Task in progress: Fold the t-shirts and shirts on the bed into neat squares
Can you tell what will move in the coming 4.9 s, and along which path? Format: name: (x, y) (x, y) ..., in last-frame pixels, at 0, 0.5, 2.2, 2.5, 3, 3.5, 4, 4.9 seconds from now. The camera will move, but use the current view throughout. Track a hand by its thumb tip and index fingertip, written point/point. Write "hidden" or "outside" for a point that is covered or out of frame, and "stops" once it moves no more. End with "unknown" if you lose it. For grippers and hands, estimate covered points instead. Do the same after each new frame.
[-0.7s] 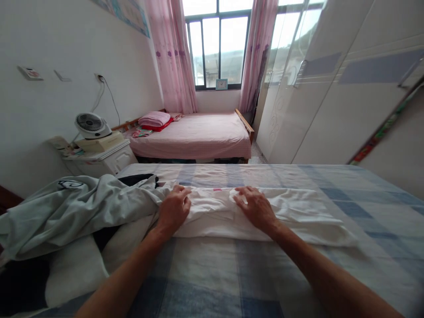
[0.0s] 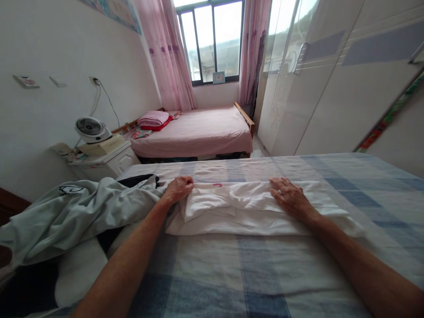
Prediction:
white t-shirt with pink print: (250, 209) (248, 209) (252, 208) (252, 208) (253, 209) (257, 208) (294, 204) (290, 207)
left hand: (191, 186)/(193, 187) (212, 200)/(211, 188) (185, 206)/(184, 212) (186, 206)/(185, 213) (188, 202)/(185, 208) (192, 201)/(192, 196) (300, 177)/(293, 175) (262, 198)/(257, 186)
right hand: (273, 189)/(270, 181) (262, 196)/(260, 183) (331, 193)/(337, 201) (333, 208)/(335, 212) (324, 191)/(317, 179) (239, 218)/(238, 198) (328, 182)/(302, 185) (331, 195)/(321, 180)

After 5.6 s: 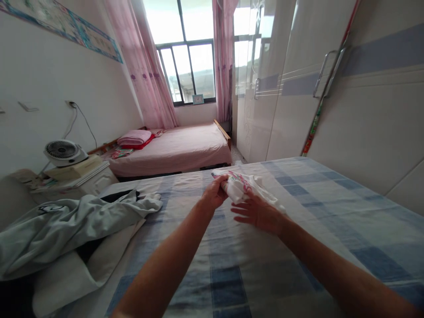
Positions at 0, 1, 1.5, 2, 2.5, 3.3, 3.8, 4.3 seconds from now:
white t-shirt with pink print: (248, 191) (224, 206) (225, 208) (225, 209) (225, 210) (226, 208) (226, 204) (223, 205)
left hand: (229, 176)/(229, 177) (206, 221)/(207, 217) (202, 224)/(202, 228) (206, 203)/(209, 200) (215, 199)/(207, 190) (219, 199)/(213, 190) stops
right hand: (248, 191)/(237, 198) (237, 199)/(241, 186) (231, 189)/(228, 185) (223, 182)/(223, 175) (225, 192)/(227, 182) (227, 191)/(226, 183) (230, 212)/(232, 201) (246, 223)/(246, 222)

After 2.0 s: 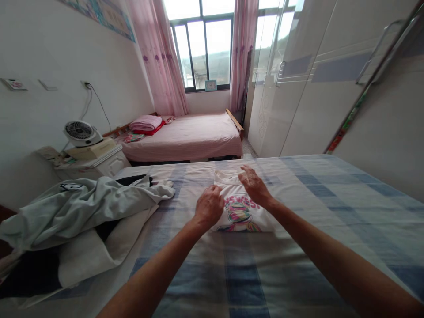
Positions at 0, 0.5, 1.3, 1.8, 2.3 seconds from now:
left hand: (221, 195)/(224, 192) (229, 192)/(220, 181) (234, 192)/(227, 182) stops
right hand: (240, 175)/(239, 168) (240, 185)/(241, 176) (241, 184)/(240, 176) (244, 207)/(246, 195) (266, 222)/(265, 220)

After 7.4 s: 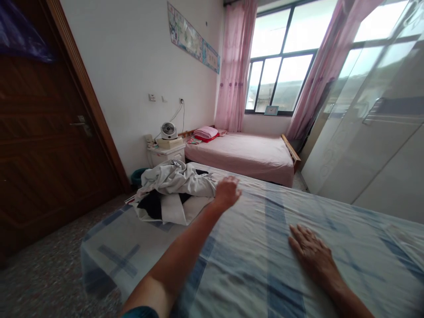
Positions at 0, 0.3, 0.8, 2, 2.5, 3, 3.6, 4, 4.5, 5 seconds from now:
pale grey-green long-sleeved shirt: (174, 179) (181, 179) (195, 173) (275, 255) (272, 258) (270, 262) (253, 250) stops
left hand: (239, 190)/(238, 182) (188, 175)/(184, 175) (230, 169)/(234, 167) (259, 223)/(261, 227) (264, 221)/(267, 226) (227, 175)/(227, 179) (267, 202)/(265, 194) (264, 187)/(260, 182) stops

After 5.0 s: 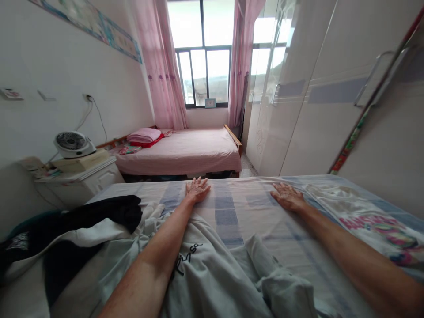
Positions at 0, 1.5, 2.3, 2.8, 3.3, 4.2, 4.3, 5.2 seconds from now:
pale grey-green long-sleeved shirt: (212, 274) (229, 278) (227, 309) (232, 313) (238, 287) (219, 273) (219, 275) (233, 282)
left hand: (210, 185)/(207, 178) (183, 218)/(187, 212) (153, 287)/(160, 265) (179, 256)/(176, 262) (125, 159)/(118, 160) (171, 269)/(159, 275) (169, 268)/(155, 274) (147, 244)/(153, 229)
right hand: (273, 190)/(276, 184) (292, 230)/(286, 230) (335, 242)/(325, 225) (334, 278)/(331, 282) (299, 173)/(295, 175) (292, 268)/(296, 259) (294, 266)/(298, 264) (328, 242)/(315, 224)

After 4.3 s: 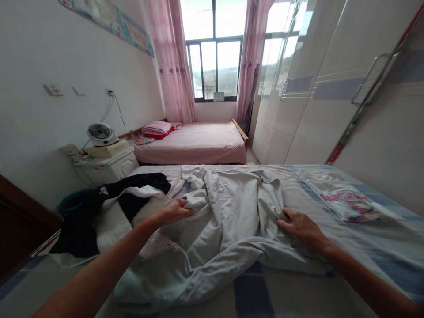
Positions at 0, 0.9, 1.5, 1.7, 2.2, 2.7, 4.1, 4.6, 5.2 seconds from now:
pale grey-green long-sleeved shirt: (225, 225) (235, 230) (234, 225) (237, 222) (242, 218) (235, 219) (245, 196) (246, 231) (239, 230)
left hand: (195, 211)/(186, 214) (180, 198)/(181, 192) (187, 176)/(185, 177) (191, 179)/(186, 177) (198, 167)/(198, 170) (205, 172)/(201, 175) (172, 204)/(175, 201) (188, 254)/(187, 250) (181, 205)/(179, 206)
right hand: (277, 219)/(281, 219) (304, 206)/(298, 197) (268, 184)/(267, 183) (273, 173)/(272, 175) (279, 163)/(281, 159) unknown

